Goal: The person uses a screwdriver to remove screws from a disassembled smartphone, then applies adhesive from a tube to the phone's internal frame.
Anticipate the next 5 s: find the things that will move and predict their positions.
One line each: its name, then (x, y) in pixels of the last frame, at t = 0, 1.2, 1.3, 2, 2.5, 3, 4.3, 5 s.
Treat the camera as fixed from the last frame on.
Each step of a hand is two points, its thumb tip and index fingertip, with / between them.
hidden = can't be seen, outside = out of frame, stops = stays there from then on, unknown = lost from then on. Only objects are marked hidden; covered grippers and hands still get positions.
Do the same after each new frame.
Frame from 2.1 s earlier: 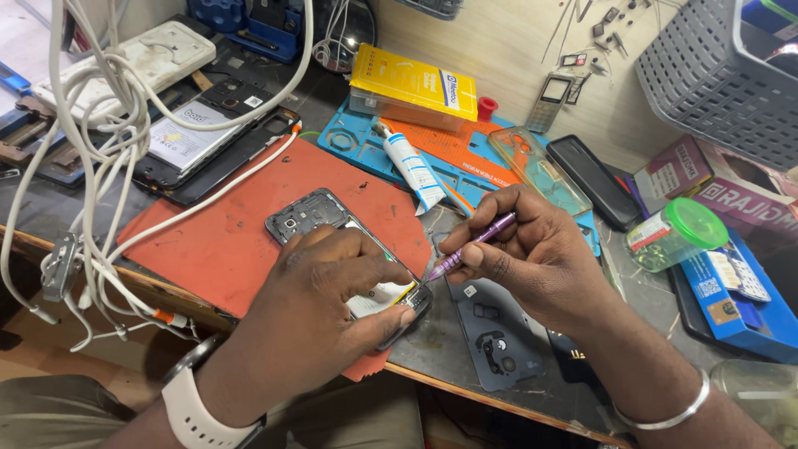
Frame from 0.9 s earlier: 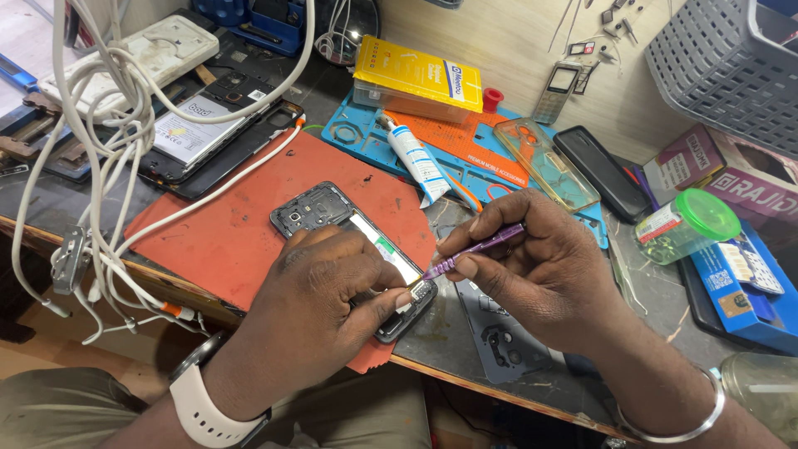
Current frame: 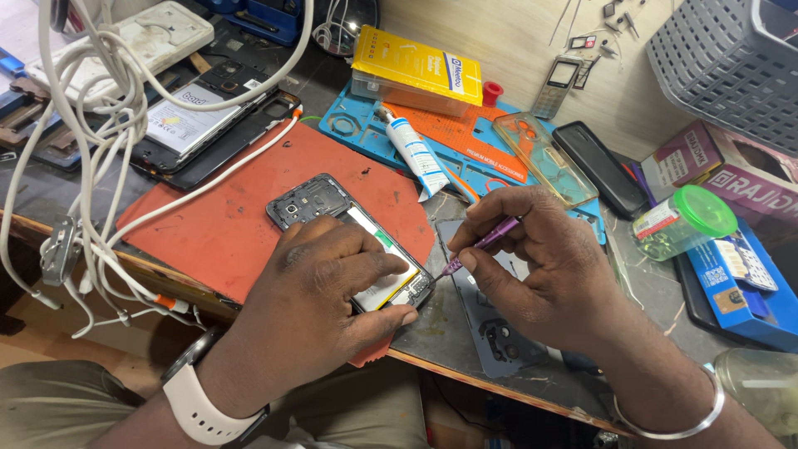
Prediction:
purple precision screwdriver: (476, 247) (462, 251) (465, 254) (464, 252) (465, 246) (454, 265) (512, 230) (462, 237)
left hand: (408, 323)/(394, 274) (376, 325)/(383, 285) (375, 324)/(383, 285) (383, 343)/(383, 294) (386, 342)/(384, 294) (381, 344)/(378, 295) (387, 329)/(382, 283) (388, 300)/(392, 284)
right hand: (471, 259)/(476, 217) (460, 260)/(449, 203) (449, 257)/(449, 199) (466, 253)/(458, 207) (448, 269)/(457, 213) (429, 291)/(445, 262) (515, 223)/(518, 204) (470, 235)/(480, 211)

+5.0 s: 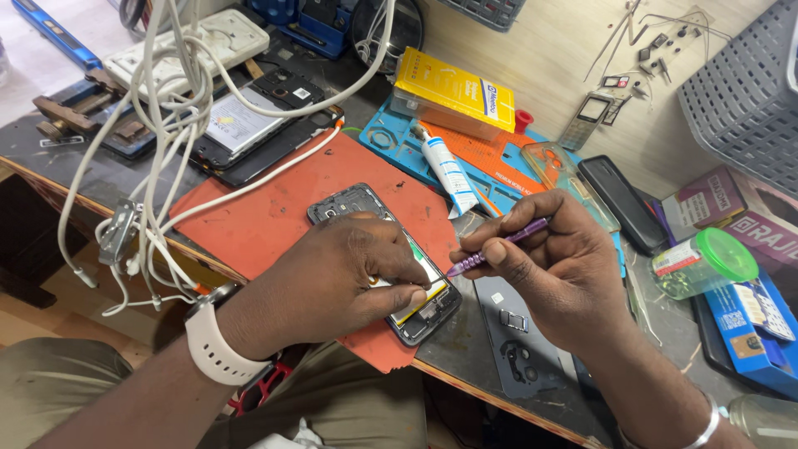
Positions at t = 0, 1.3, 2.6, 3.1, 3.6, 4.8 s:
left hand: (417, 305)/(420, 290) (411, 294)/(410, 286) (407, 280)/(411, 269) (409, 294)/(412, 282) (403, 298)/(407, 287) (408, 294)/(409, 282)
right hand: (500, 250)/(510, 228) (499, 260)/(515, 225) (489, 248)/(488, 195) (467, 265)/(487, 207) (477, 254)/(478, 211) (484, 277)/(509, 249)

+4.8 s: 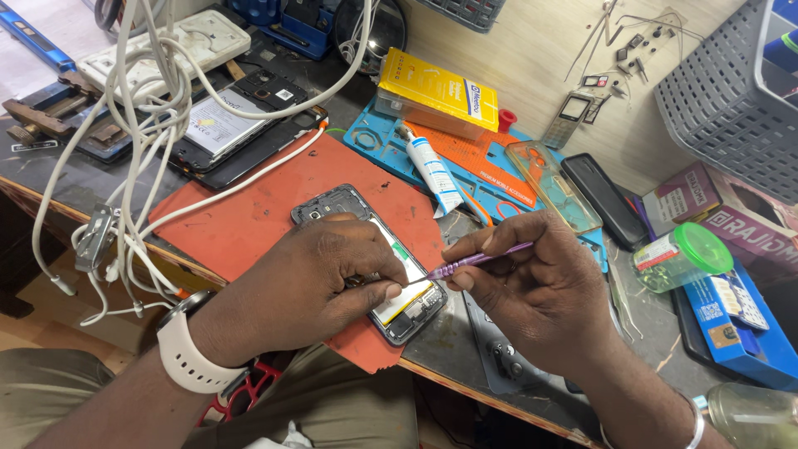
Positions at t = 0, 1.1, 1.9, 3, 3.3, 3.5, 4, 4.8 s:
purple precision screwdriver: (474, 259) (477, 283) (471, 287) (445, 294) (445, 300) hidden hidden hidden
left hand: (393, 295)/(393, 283) (384, 309)/(398, 276) stops
right hand: (468, 277)/(492, 249) (473, 298)/(488, 257) (468, 298)/(480, 267) (445, 311)/(451, 291) (423, 317)/(464, 289) (425, 311)/(463, 295) (419, 316)/(429, 298) (423, 325)/(450, 320)

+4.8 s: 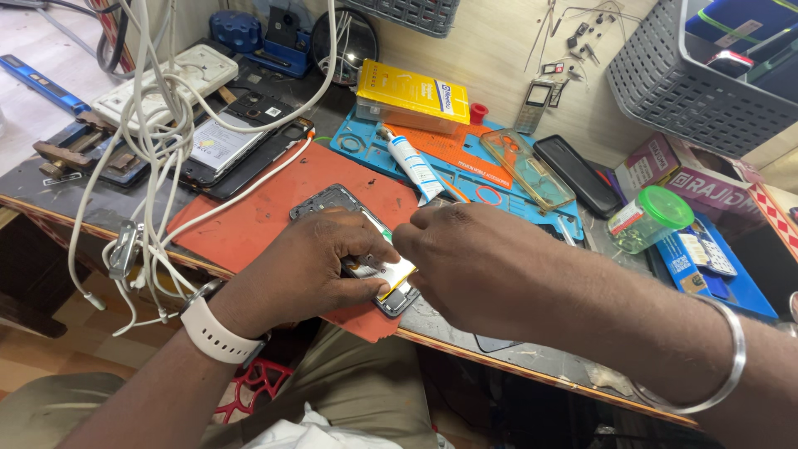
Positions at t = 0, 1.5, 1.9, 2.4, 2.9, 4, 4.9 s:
disassembled smartphone with white battery: (360, 246) (364, 252) (361, 253) (337, 255) (343, 269) (344, 265) (352, 262)
purple precision screwdriver: hidden (539, 177) (519, 203) (523, 202) (469, 215) (466, 215) (485, 205)
left hand: (382, 291)/(388, 263) (358, 304)/(411, 245) (390, 289)/(390, 224) (369, 274)/(345, 207) (369, 299)/(363, 229) (369, 300)/(360, 227) (415, 253)/(412, 249)
right hand: (416, 295)/(439, 288) (546, 172)/(543, 167) (514, 202)/(520, 167) (520, 200)/(526, 166) (478, 207)/(482, 190) (476, 203)/(480, 193) (494, 196)/(498, 173)

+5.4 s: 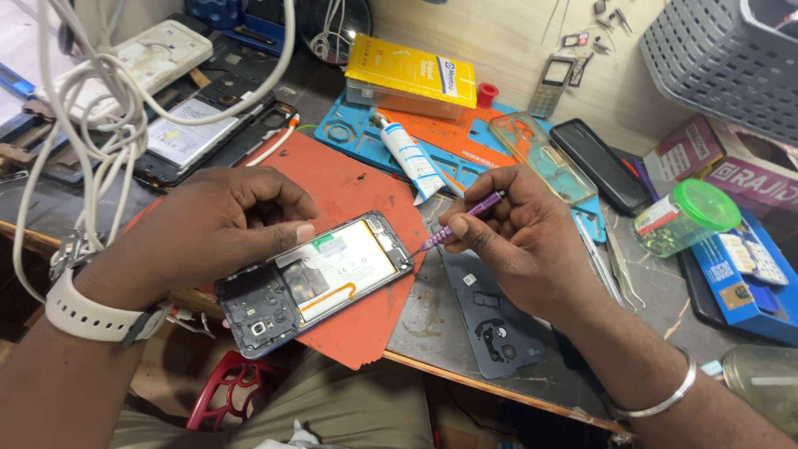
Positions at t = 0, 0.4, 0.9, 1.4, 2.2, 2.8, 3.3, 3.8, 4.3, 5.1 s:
purple precision screwdriver: (460, 222) (457, 218) (453, 221) (455, 222) (454, 228) (445, 236) (439, 238) (396, 246) (398, 227) (416, 226)
left hand: (312, 236)/(307, 222) (312, 256)/(310, 231) (310, 258)/(309, 232) (309, 259)/(311, 232) (310, 260)/(312, 236) (309, 262)/(311, 236) (305, 270)/(313, 235) stops
right hand: (459, 222)/(471, 197) (463, 212)/(472, 193) (459, 215)/(467, 197) (462, 217)/(469, 196) (460, 222)/(464, 204) (440, 241)/(450, 216) (426, 259)/(448, 233) (406, 258)/(392, 236) (380, 248)/(369, 219) (398, 239)/(418, 220)

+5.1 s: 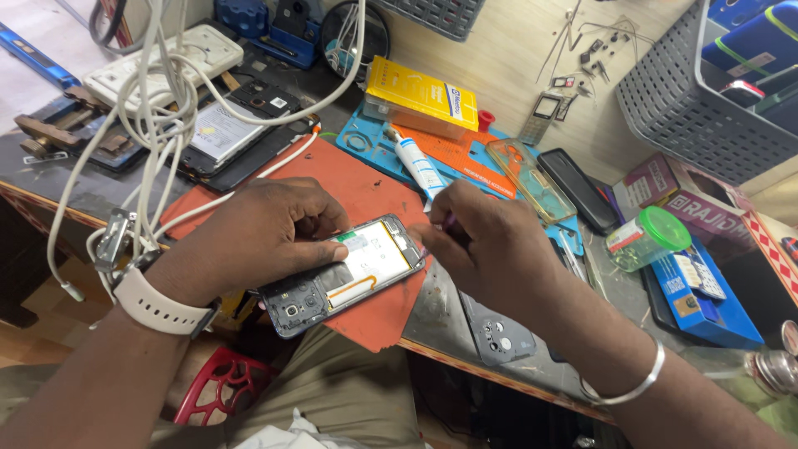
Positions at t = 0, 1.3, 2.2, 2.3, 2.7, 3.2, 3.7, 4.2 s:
purple precision screwdriver: (443, 227) (520, 283) (518, 244) (493, 237) (445, 231) (450, 233) stops
left hand: (338, 257)/(340, 230) (341, 255)/(333, 236) (354, 259)/(347, 236) (356, 256)/(354, 233) (364, 279)/(373, 251) (379, 282)/(389, 264) stops
right hand: (426, 237)/(444, 222) (513, 295)/(515, 272) (520, 246)/(530, 223) (499, 232)/(509, 212) (461, 230)/(469, 210) (459, 235)/(474, 217) (468, 233)/(486, 215) (457, 239)/(474, 219)

